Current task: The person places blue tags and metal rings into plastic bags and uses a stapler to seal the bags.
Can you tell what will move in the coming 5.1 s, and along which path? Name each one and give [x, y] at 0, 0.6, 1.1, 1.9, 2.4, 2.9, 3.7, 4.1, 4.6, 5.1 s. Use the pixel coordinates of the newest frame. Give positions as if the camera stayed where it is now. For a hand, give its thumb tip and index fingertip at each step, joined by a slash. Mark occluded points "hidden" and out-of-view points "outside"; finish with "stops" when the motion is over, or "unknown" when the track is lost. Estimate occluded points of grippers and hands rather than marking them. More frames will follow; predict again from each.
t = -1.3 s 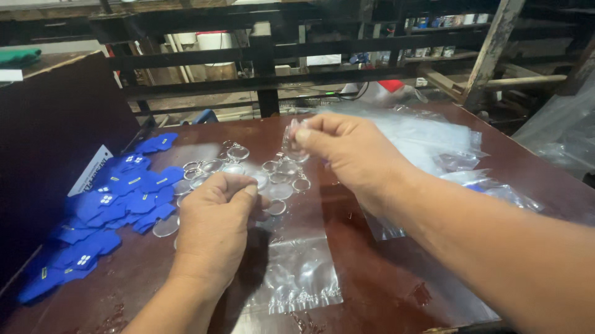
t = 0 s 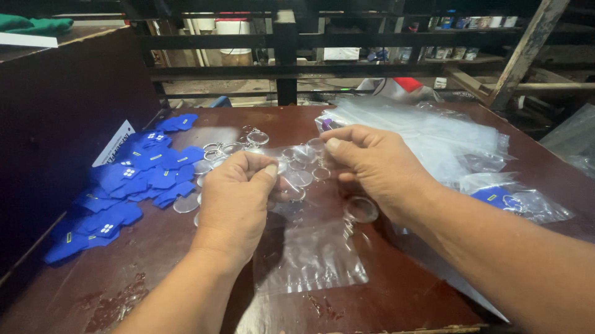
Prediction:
clear round keychain with metal ring: [356, 221] [369, 236] [371, 226] [363, 217] [365, 216] [371, 196] [356, 146] [301, 154] [317, 152] [324, 161]
right hand: [329, 143]/[320, 139] [379, 232]/[345, 219] [384, 214]/[353, 201] [363, 210]/[357, 187] [368, 202]/[368, 204] [380, 199]/[367, 182] [365, 141]/[364, 152] [311, 132]/[306, 140] [312, 131]/[315, 143] [312, 125]/[313, 136]

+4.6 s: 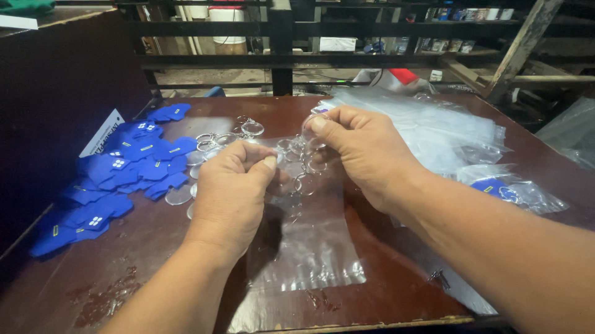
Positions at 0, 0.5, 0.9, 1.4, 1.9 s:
clear round keychain with metal ring: [314, 142] [321, 152] [315, 150] [317, 176] [340, 206]
right hand: [309, 121]/[313, 133] [310, 114]/[310, 126] [301, 121]/[302, 131] [303, 130]/[302, 140] [368, 151]/[353, 154]

